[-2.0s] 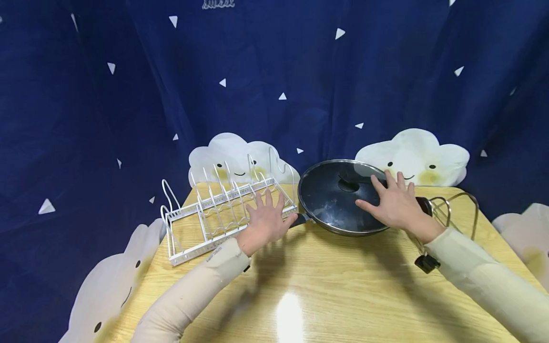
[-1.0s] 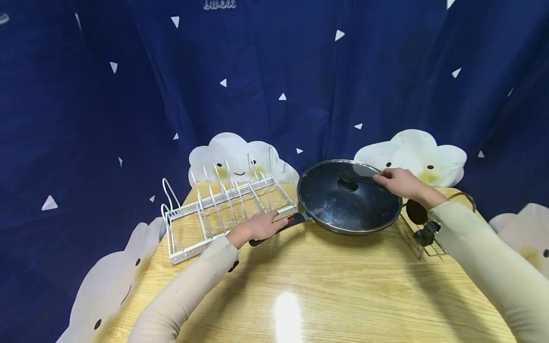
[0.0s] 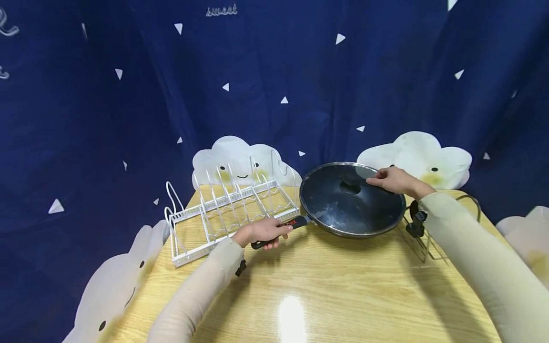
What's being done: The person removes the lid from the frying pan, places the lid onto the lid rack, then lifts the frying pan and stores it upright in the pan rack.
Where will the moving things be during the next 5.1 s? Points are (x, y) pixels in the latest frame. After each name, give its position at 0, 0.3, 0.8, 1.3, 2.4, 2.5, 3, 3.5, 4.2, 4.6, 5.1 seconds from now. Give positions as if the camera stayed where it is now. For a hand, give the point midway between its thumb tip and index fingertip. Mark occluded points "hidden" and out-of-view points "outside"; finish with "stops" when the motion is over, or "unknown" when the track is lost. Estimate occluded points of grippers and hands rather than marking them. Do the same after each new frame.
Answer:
glass lid with black handle: (351, 193) (351, 193) (351, 193) (351, 193) (351, 194) (351, 194) (350, 194) (352, 193) (351, 183) (354, 174) (370, 165)
left hand: (292, 233) (290, 234) (289, 233) (289, 233) (288, 233) (289, 232) (288, 232) (288, 233) (288, 231) (284, 226) (295, 214)
right hand: (372, 182) (371, 183) (367, 186) (367, 189) (364, 188) (364, 188) (362, 187) (365, 187) (365, 177) (370, 169) (383, 166)

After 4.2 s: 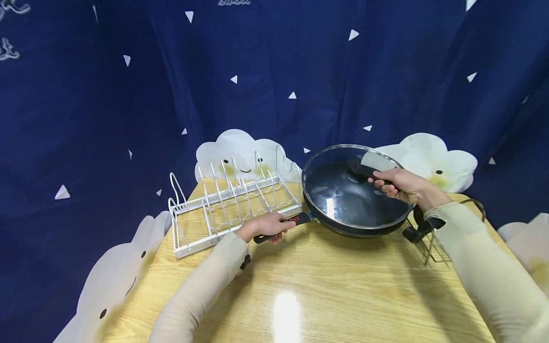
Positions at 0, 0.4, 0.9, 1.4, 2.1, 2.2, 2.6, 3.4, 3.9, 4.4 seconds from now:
glass lid with black handle: (358, 182) (362, 173) (379, 164) (400, 168) (445, 172) (450, 174) (462, 178) (502, 178) (523, 179) (533, 179)
left hand: (292, 228) (289, 223) (300, 211) (323, 205) (352, 209) (356, 209) (373, 209) (407, 209) (429, 210) (438, 214)
right hand: (373, 177) (380, 169) (394, 166) (414, 177) (451, 187) (456, 189) (467, 195) (497, 200) (509, 202) (517, 203)

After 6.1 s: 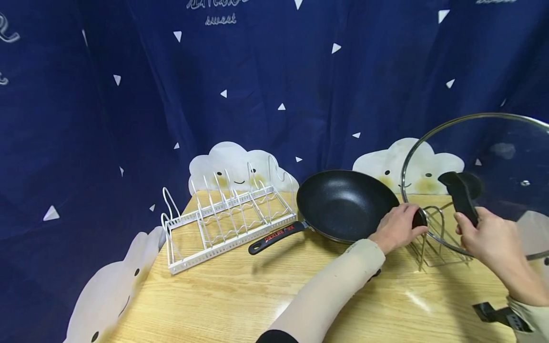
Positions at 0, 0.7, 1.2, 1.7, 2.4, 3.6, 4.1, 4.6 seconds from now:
glass lid with black handle: (480, 186) (474, 196) (473, 201) (467, 205) stops
right hand: (464, 219) (459, 224) (456, 225) (449, 227) (442, 227) (441, 225) (448, 219) (435, 210)

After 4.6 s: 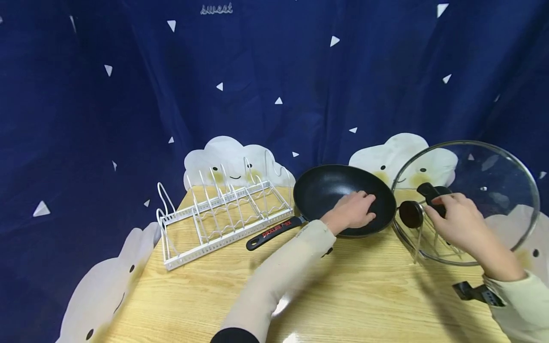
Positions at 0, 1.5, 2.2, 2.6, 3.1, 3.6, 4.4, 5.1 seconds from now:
left hand: (377, 207) (281, 224) (275, 231) (276, 233) (279, 238) (288, 247) (308, 262) (327, 272)
right hand: (431, 205) (317, 242) (294, 230) (289, 224) (287, 226) (298, 228) (309, 234) (320, 239)

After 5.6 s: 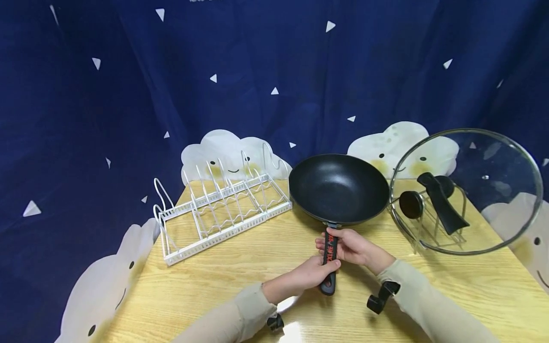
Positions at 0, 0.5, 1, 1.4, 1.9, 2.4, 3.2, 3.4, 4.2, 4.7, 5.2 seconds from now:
black frying pan: (339, 190) (339, 189) (340, 190) (340, 189) (339, 186) (341, 173) (345, 143) (344, 138) (327, 122) (313, 113) (303, 113)
left hand: (341, 267) (354, 269) (360, 265) (363, 264) (364, 268) (364, 263) (356, 257) (353, 253) (343, 246) (337, 249) (339, 245)
right hand: (326, 232) (332, 232) (333, 232) (333, 234) (334, 233) (335, 226) (332, 212) (328, 211) (314, 212) (307, 208) (306, 210)

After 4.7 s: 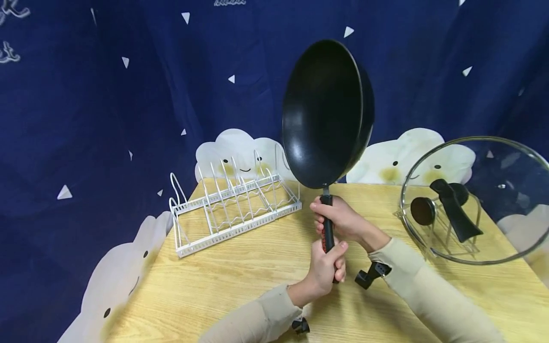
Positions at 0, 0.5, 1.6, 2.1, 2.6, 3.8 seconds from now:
black frying pan: (327, 115) (316, 115) (291, 130) (282, 136) (278, 146) (272, 163)
left hand: (346, 249) (348, 245) (336, 245) (332, 243) (325, 245) (320, 242)
right hand: (317, 208) (316, 209) (301, 213) (297, 215) (291, 220) (286, 221)

